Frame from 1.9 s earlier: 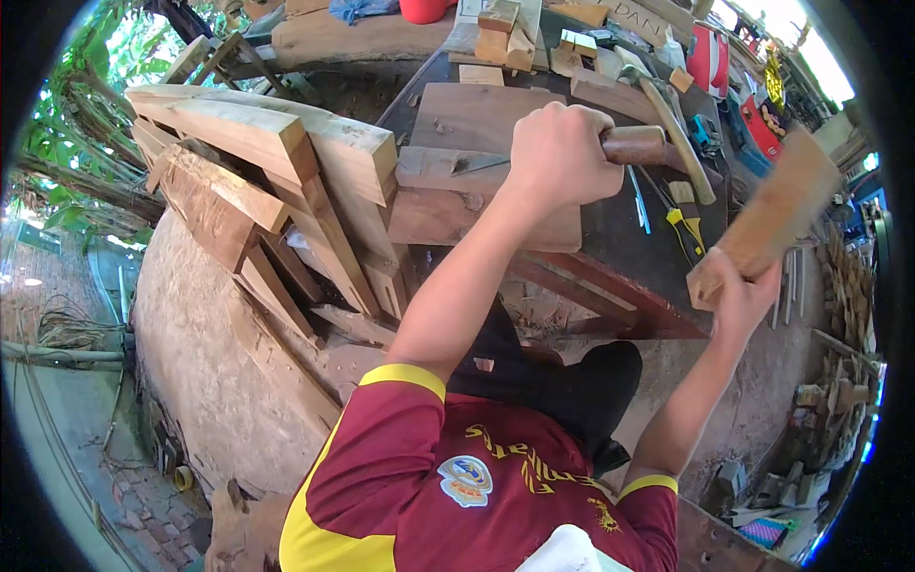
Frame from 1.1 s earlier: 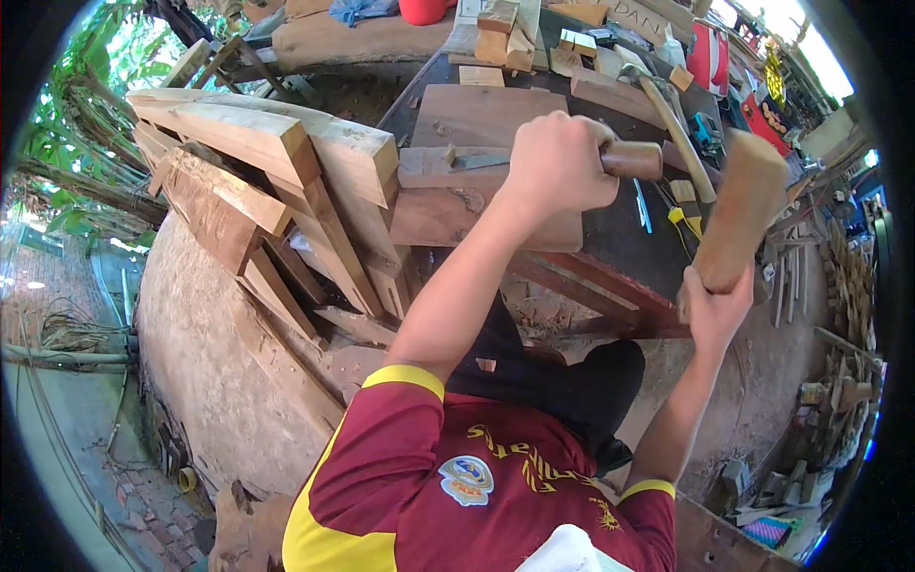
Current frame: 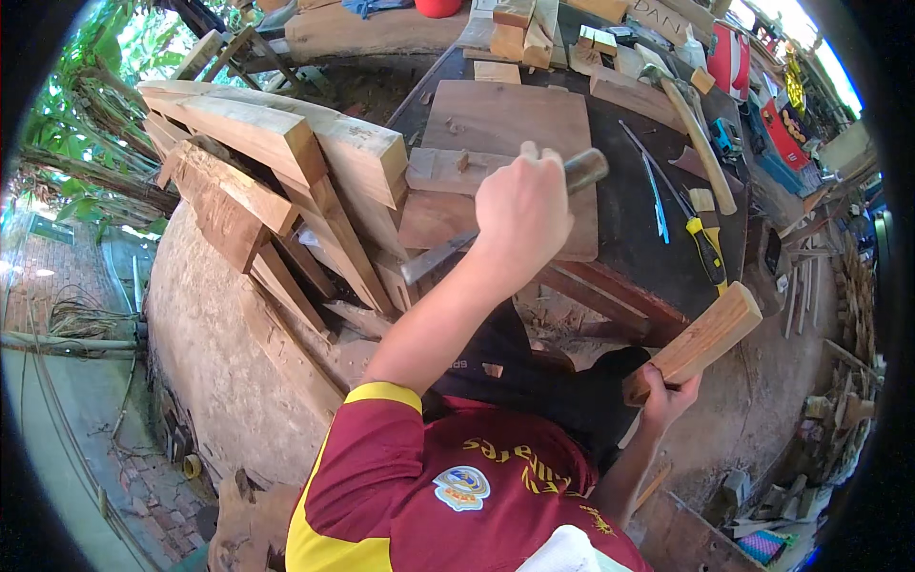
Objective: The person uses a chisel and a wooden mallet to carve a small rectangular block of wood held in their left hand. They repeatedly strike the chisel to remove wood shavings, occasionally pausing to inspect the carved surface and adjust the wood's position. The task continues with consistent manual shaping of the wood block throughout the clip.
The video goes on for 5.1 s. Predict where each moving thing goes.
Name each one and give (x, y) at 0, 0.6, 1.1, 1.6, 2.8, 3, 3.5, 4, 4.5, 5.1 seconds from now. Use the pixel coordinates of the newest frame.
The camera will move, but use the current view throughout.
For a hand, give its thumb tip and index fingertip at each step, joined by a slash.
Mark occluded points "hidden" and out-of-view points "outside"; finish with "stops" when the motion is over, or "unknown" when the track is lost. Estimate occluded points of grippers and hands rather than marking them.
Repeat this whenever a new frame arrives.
wooden-handled chisel: (578, 172) (685, 133) (672, 102) (668, 91) (658, 67) (650, 61) (646, 52) (649, 58) (651, 58) (659, 65)
wooden club mallet: (696, 345) (699, 355) (703, 344) (721, 341) (823, 279) (835, 267) (832, 257) (830, 252) stops
left hand: (552, 195)/(548, 182) (666, 151)/(652, 132) (654, 122)/(644, 105) (650, 116)/(639, 95) (641, 102)/(628, 86) (637, 96)/(621, 82) (638, 84)/(620, 73) (636, 91)/(622, 75) (638, 97)/(621, 82) (645, 103)/(625, 88)
right hand: (651, 365)/(685, 347) (653, 378)/(688, 362) (657, 371)/(688, 356) (674, 362)/(708, 345) (782, 283)/(822, 268) (804, 260)/(847, 241) (801, 256)/(846, 228) (797, 255)/(839, 228) (795, 250)/(839, 224) (790, 251)/(837, 221)

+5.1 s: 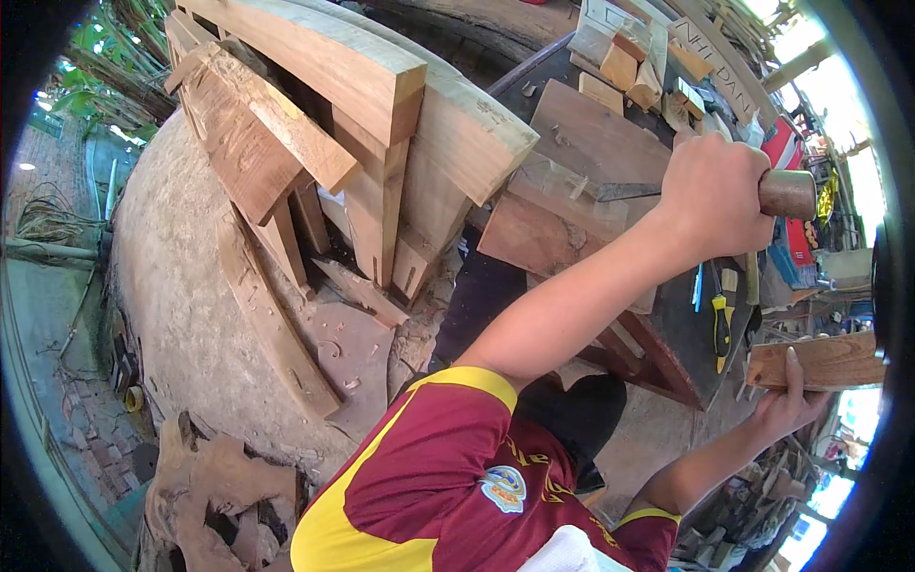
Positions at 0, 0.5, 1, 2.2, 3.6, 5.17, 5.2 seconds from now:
wooden-handled chisel: (779, 193) (775, 183) (776, 175) (778, 181) (779, 166) (712, 104) (705, 98)
wooden club mallet: (819, 363) (821, 365) (822, 362) (821, 349) (837, 278) (820, 353) (820, 356)
left hand: (754, 214)/(744, 192) (752, 208)/(743, 188) (753, 203)/(742, 182) (751, 207)/(743, 185) (750, 189)/(740, 172) (726, 136)/(711, 132) (722, 131)/(707, 129)
right hand: (790, 356)/(831, 347) (796, 357)/(831, 350) (795, 356)/(830, 350) (792, 346)/(826, 339) (825, 262)/(854, 252) (791, 352)/(813, 347) (790, 353)/(812, 348)

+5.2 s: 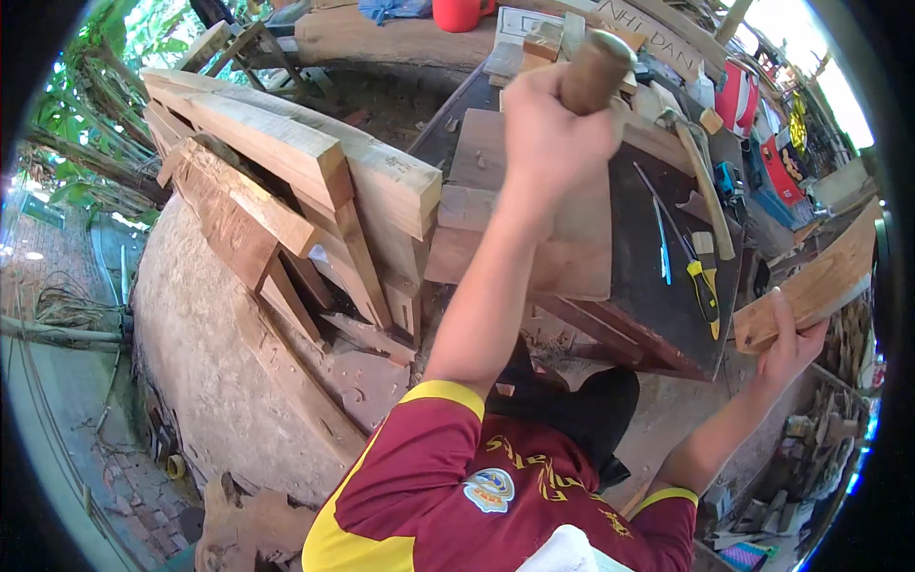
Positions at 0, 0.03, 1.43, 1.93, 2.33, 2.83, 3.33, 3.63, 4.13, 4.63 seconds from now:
wooden-handled chisel: (589, 80) (579, 77) (454, 69) (449, 70) (449, 72) (496, 66) (559, 84) (578, 81) (671, 128) (704, 154)
wooden club mallet: (815, 286) (816, 288) (774, 332) (772, 329) (784, 309) (799, 280) (671, 77) (658, 63) (820, 242) (820, 274)
left hand: (614, 104)/(598, 107) (607, 102)/(592, 106) (516, 77)/(490, 102) (513, 75)/(492, 100) (511, 77)/(496, 102) (551, 79)/(544, 98) (594, 92)/(583, 109) (613, 104)/(599, 110) (659, 145)/(643, 132) (678, 182)/(661, 159)
right hand: (781, 295)/(807, 282) (781, 296)/(806, 284) (731, 345)/(757, 334) (728, 344)/(756, 331) unknown

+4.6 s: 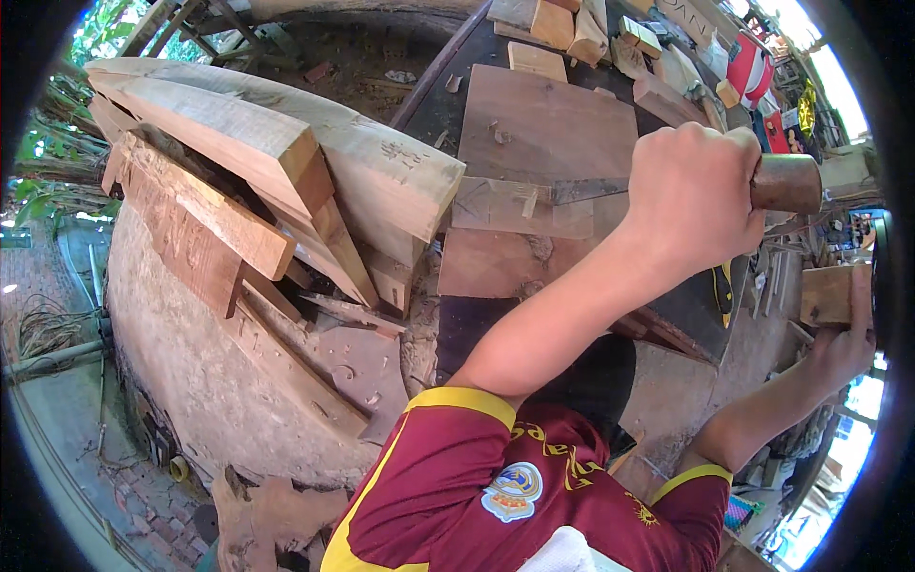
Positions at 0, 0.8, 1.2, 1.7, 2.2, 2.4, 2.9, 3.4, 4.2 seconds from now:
wooden-handled chisel: (775, 182) (775, 188) (762, 187) (749, 179) (733, 181) (734, 176) (718, 174) (708, 183) (691, 239)
wooden club mallet: (835, 295) (836, 263) (803, 204) (838, 245) (770, 202) (822, 267) (767, 201) (776, 214) (653, 278)
left hand: (740, 201)/(729, 173) (744, 206)/(729, 174) (732, 201)/(722, 173) (726, 197)/(716, 173) (710, 193)/(698, 173) (711, 192)/(700, 171) (695, 183)/(687, 168) (687, 192)/(679, 179) (682, 240)/(684, 224)
right hand: (840, 287)/(858, 272) (815, 272)/(848, 268) (780, 267)/(816, 254) (805, 257)/(828, 250) (752, 264)/(785, 244) (781, 261)/(808, 255) (750, 265)/(785, 237) (735, 267)/(765, 241) (663, 325)/(688, 272)

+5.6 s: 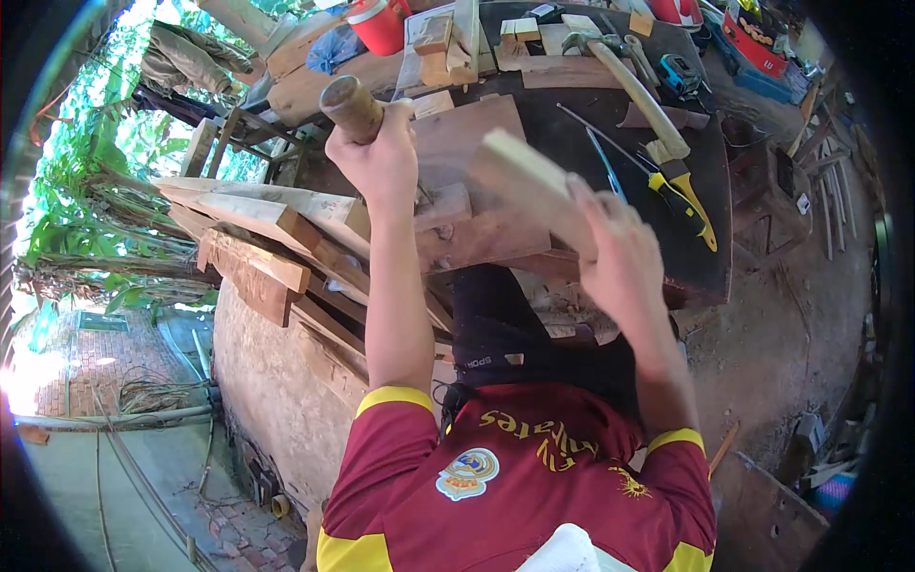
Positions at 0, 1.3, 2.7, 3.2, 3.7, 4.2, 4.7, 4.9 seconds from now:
wooden-handled chisel: (356, 114) (539, 76) (550, 100) (552, 109) (539, 104) (550, 110) (563, 128) (558, 131)
wooden club mallet: (539, 190) (739, 48) (759, 89) (651, 81) (713, 80) (636, 101) (723, 111) (638, 134)
left hand: (402, 100)/(392, 121) (531, 104)/(511, 92) (543, 126)/(526, 117) (539, 128)/(525, 121) (535, 126)/(521, 121) (539, 130)/(529, 124) (548, 147)/(536, 139) (544, 148)/(535, 139)
right hand: (596, 239)/(581, 176) (694, 110)/(714, 58) (728, 127)/(767, 99) (672, 171)/(701, 121) (696, 158)/(737, 104) (675, 174)/(702, 123) (708, 182)/(737, 131) (676, 196)/(698, 137)

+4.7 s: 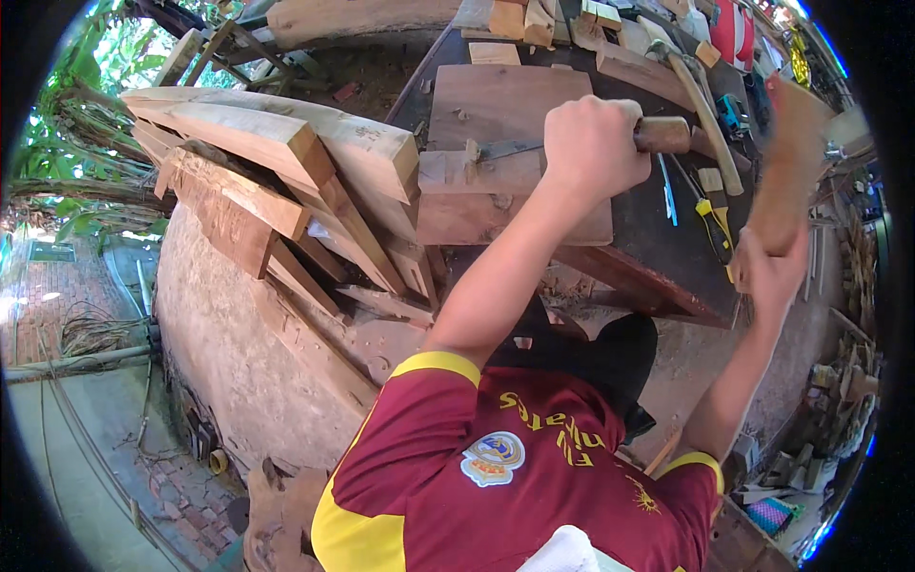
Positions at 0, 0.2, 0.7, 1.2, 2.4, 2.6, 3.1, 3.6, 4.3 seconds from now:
wooden-handled chisel: (655, 134) (647, 135) (638, 159) (421, 5) (680, 203) (662, 169) (678, 165) (672, 142) (683, 147)
wooden club mallet: (785, 179) (708, 164) (739, 198) (654, 317) (592, 297) (590, 295) (586, 294) (741, 299) (807, 347)
left hand: (633, 145)/(623, 133) (628, 145)/(620, 133) (614, 170)/(611, 152) (527, 11)/(501, 37) (670, 211)/(658, 195) (652, 180)/(636, 164) (664, 178)/(648, 163) (656, 160)/(639, 145) (658, 168)/(641, 155)
right hand: (753, 230)/(789, 199) (723, 230)/(760, 191) (706, 254)/(745, 217) (618, 322)/(650, 309) (584, 332)/(598, 302) (581, 329)/(598, 298) (579, 329)/(598, 300) (703, 308)/(727, 278) (802, 376)/(817, 292)

